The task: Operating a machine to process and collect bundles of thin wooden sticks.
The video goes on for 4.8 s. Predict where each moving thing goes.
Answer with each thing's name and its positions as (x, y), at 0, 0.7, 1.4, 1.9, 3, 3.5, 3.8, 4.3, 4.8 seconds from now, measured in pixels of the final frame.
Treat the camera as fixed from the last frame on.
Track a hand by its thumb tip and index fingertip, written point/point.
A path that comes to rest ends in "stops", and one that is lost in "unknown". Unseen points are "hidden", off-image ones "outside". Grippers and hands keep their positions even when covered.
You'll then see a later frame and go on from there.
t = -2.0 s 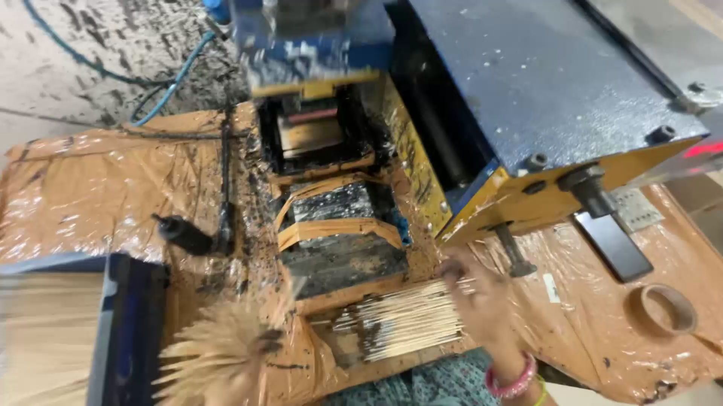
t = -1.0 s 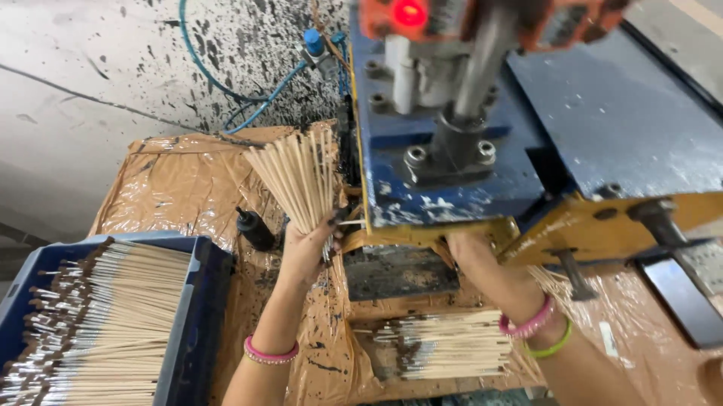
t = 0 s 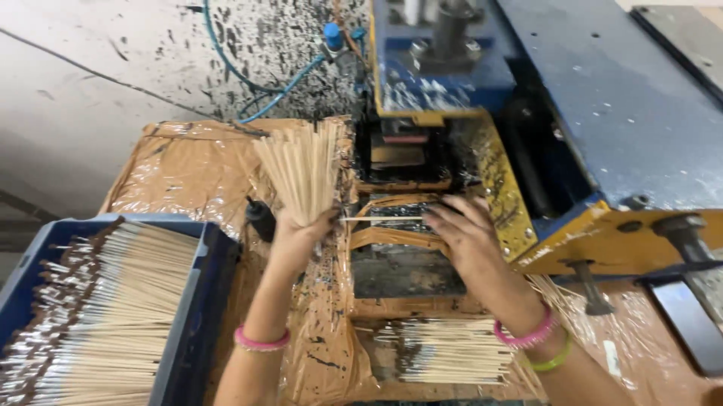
fanned bundle of wooden sticks: (300, 175) (315, 243) (287, 228) (312, 176) (284, 182) (311, 178) (277, 214) (371, 283) (313, 174)
thin wooden stick: hidden hidden (390, 264) (371, 216) hidden hidden hidden hidden hidden
thin wooden stick: hidden hidden hidden hidden (374, 225) (365, 218) (430, 230) hidden hidden
thin wooden stick: hidden hidden hidden hidden hidden hidden hidden (417, 287) (392, 213)
left hand: (331, 217)/(336, 209) (331, 263)/(333, 257) (319, 261)/(321, 251) (343, 212)/(346, 201) (318, 224)/(321, 216) (341, 217)/(342, 206) (307, 249)/(311, 240) (349, 306)/(360, 288) (341, 213)/(349, 204)
right hand: (453, 233)/(430, 213) (499, 258)/(489, 244) (440, 271)/(429, 260) (464, 238)/(449, 215) (441, 242)/(419, 225) (457, 242)/(450, 229) (509, 259)/(501, 248) (446, 292)/(440, 268) (460, 231)/(436, 208)

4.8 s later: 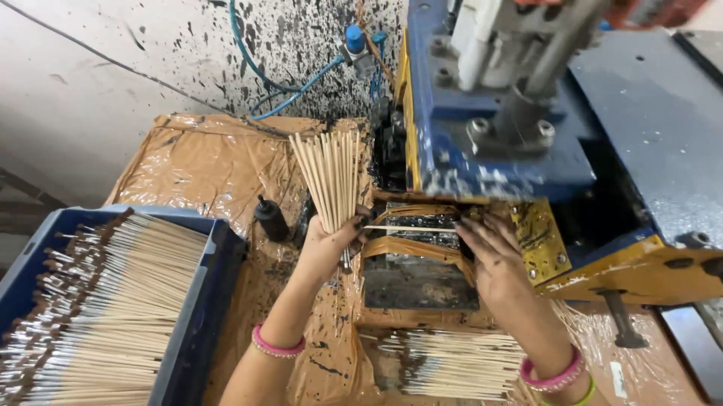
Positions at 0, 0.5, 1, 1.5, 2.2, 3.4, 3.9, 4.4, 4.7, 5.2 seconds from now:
fanned bundle of wooden sticks: (331, 183) (307, 256) (369, 332) (334, 185) (257, 256) (329, 176) (288, 277) (324, 168) (346, 171) (288, 278)
thin wooden stick: (411, 229) (423, 243) hidden hidden hidden hidden hidden hidden hidden hidden
thin wooden stick: hidden hidden (419, 325) (418, 231) hidden hidden hidden hidden hidden hidden
thin wooden stick: hidden hidden hidden hidden (290, 236) (384, 221) hidden hidden hidden hidden
thin wooden stick: hidden hidden hidden hidden hidden hidden (376, 274) (400, 222) (396, 223) hidden
left hand: (357, 225)/(366, 216) (321, 273)/(327, 261) (350, 336)/(359, 324) (364, 223)/(372, 216) (302, 282)/(308, 283) (358, 217)/(362, 209) (326, 313)/(332, 302) (348, 210)/(350, 209) (367, 208)/(372, 203) (306, 304)/(305, 296)
right hand: (481, 253)/(458, 228) (505, 274)/(496, 264) (468, 321)/(459, 298) (485, 251)/(464, 228) (588, 319)/(592, 309) (482, 258)/(480, 254) (527, 325)/(536, 330) (463, 247)/(446, 229) (481, 249)/(470, 225) (566, 307)/(568, 302)

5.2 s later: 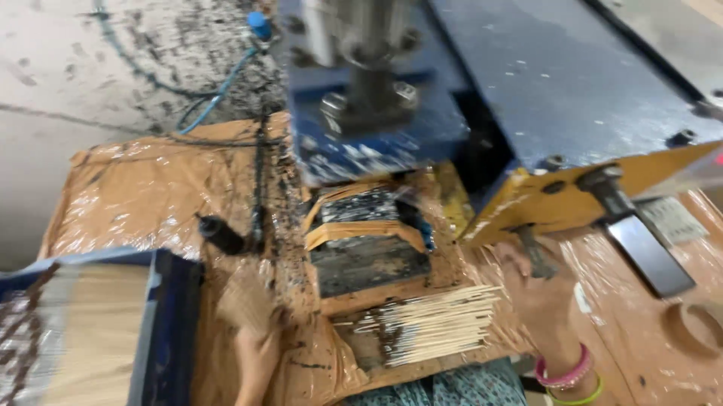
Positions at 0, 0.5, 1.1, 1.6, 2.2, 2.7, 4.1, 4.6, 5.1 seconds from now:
fanned bundle of wooden sticks: (249, 300) (275, 274) (255, 186) (184, 284) (216, 208) (258, 183) (257, 191) (201, 279) (235, 241)
thin wooden stick: hidden (361, 282) (316, 219) hidden hidden hidden hidden hidden hidden
thin wooden stick: hidden hidden hidden (218, 255) (320, 233) (316, 218) hidden hidden hidden
thin wooden stick: hidden hidden hidden hidden hidden hidden hidden (244, 247) (347, 260)
left hand: (273, 320)/(270, 313) (298, 302)/(303, 292) (296, 215)/(302, 205) (242, 297)/(247, 290) (266, 237)/(271, 234) (295, 216)/(298, 209) (300, 216)/(301, 214) (254, 289)/(260, 286) (278, 272)/(278, 259)
right hand: (504, 260)/(505, 255) (416, 276)/(406, 265) (427, 226)/(408, 207) (513, 254)/(511, 235) (391, 235)/(367, 222) (411, 215)/(402, 210) (420, 237)/(402, 210) (507, 251)/(507, 241) (405, 257)/(391, 247)

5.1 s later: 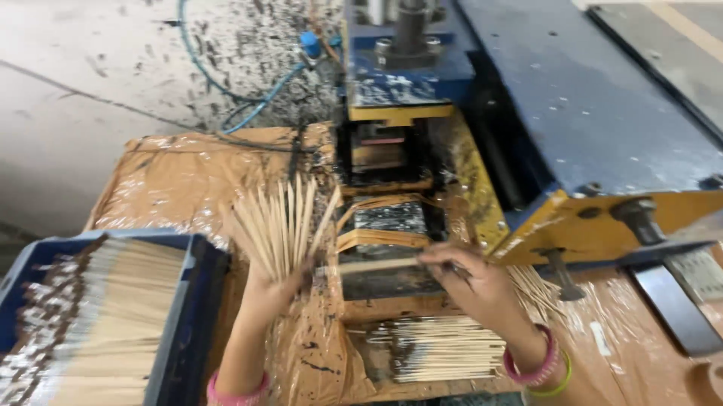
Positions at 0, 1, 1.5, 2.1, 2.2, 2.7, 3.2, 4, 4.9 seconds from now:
fanned bundle of wooden sticks: (275, 231) (264, 286) (317, 243) (303, 176) (302, 175) (233, 290) (283, 181) (303, 255) (291, 176)
thin wooden stick: hidden hidden (389, 270) (355, 219) (352, 217) hidden hidden hidden hidden
thin wooden stick: hidden hidden hidden hidden hidden hidden (369, 222) (421, 233) hidden
left hand: (309, 267)/(311, 255) (285, 310)/(290, 302) (325, 277)/(328, 270) (334, 212)/(341, 207) (334, 212)/(339, 209) (281, 300)/(287, 301) (316, 218)/(320, 219) (300, 282)/(308, 266) (326, 213)/(332, 208)
right hand: (436, 271)/(424, 258) (529, 285)/(529, 274) (441, 271)/(431, 258) (447, 239)/(435, 221) (451, 232)/(441, 224) (518, 296)/(526, 277) (432, 239)/(413, 220) (496, 259)/(484, 240) (438, 231)/(414, 211)

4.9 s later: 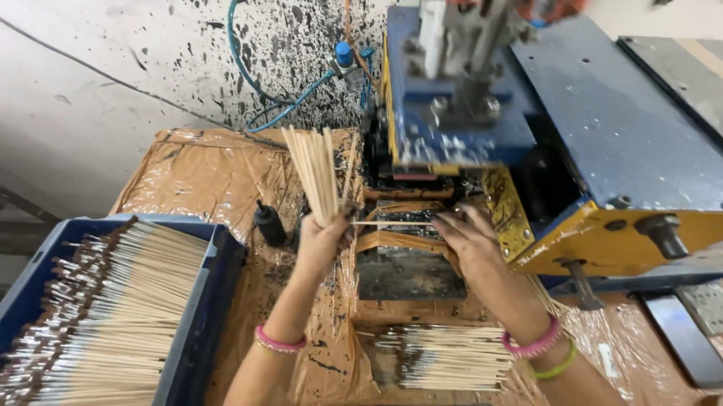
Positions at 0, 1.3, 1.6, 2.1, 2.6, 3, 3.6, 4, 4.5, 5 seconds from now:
fanned bundle of wooden sticks: (317, 177) (321, 222) (333, 172) (300, 199) (390, 334) (322, 165) (313, 189) (293, 298) (316, 174) (333, 177)
thin wooden stick: hidden (403, 261) (396, 217) (409, 225) hidden hidden hidden hidden hidden hidden
thin wooden stick: hidden hidden hidden hidden (419, 311) (392, 214) (381, 218) hidden hidden hidden
thin wooden stick: hidden hidden hidden hidden hidden hidden hidden (374, 274) (391, 219) (377, 218)
left hand: (346, 215)/(352, 211) (331, 256)/(333, 261) (349, 214)/(349, 215) (327, 232)/(335, 233) (363, 329)/(359, 320) (340, 214)/(342, 212) (340, 229)/(347, 219) (322, 298)/(326, 300) (341, 219)/(343, 220) (354, 216)/(355, 219)
right hand: (454, 240)/(432, 220) (453, 272)/(445, 258) (460, 234)/(440, 210) (486, 249)/(473, 234) (471, 313)/(467, 286) (448, 228)/(432, 212) (476, 245)/(467, 236) (523, 308)/(532, 284) (451, 235)/(433, 217) (466, 244)/(459, 232)

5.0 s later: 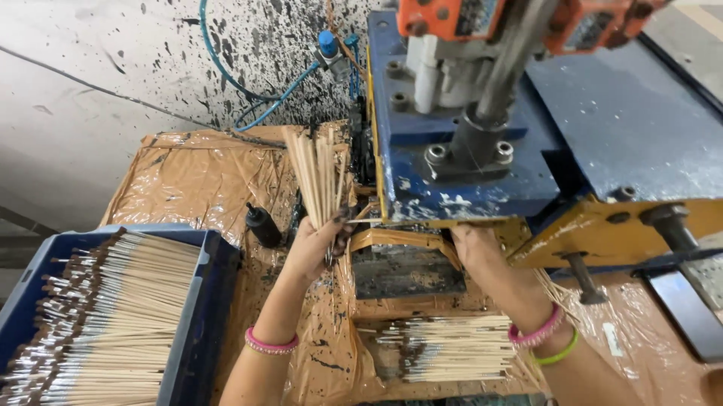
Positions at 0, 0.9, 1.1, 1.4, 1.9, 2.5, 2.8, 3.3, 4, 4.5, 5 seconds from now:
fanned bundle of wooden sticks: (317, 180) (318, 235) (303, 176) (312, 182) (268, 283) (285, 212) (311, 178) (263, 250) (286, 198) (321, 186) (238, 304)
thin wooden stick: hidden (395, 264) (379, 220) (362, 222) hidden hidden hidden hidden hidden hidden hidden
thin wooden stick: hidden hidden hidden hidden hidden (375, 241) (393, 215) (462, 232) hidden hidden hidden
left hand: (343, 220)/(344, 223) (326, 271)/(333, 273) (329, 222)/(332, 220) (340, 221)/(340, 219) (297, 302)/(299, 298) (316, 242)/(317, 237) (343, 216)/(341, 217) (297, 272)/(306, 276) (323, 236)/(324, 237) (346, 221)/(347, 229) (291, 322)/(297, 313)
right hand: (462, 240)/(454, 228) (449, 266)/(440, 255) (441, 232)/(421, 218) (454, 238)/(446, 233) (542, 287)/(545, 272) (436, 249)/(419, 237) (457, 237)/(446, 226) (526, 272)/(524, 261) (434, 250)/(419, 238) (461, 242)/(457, 236) (541, 295)/(549, 273)

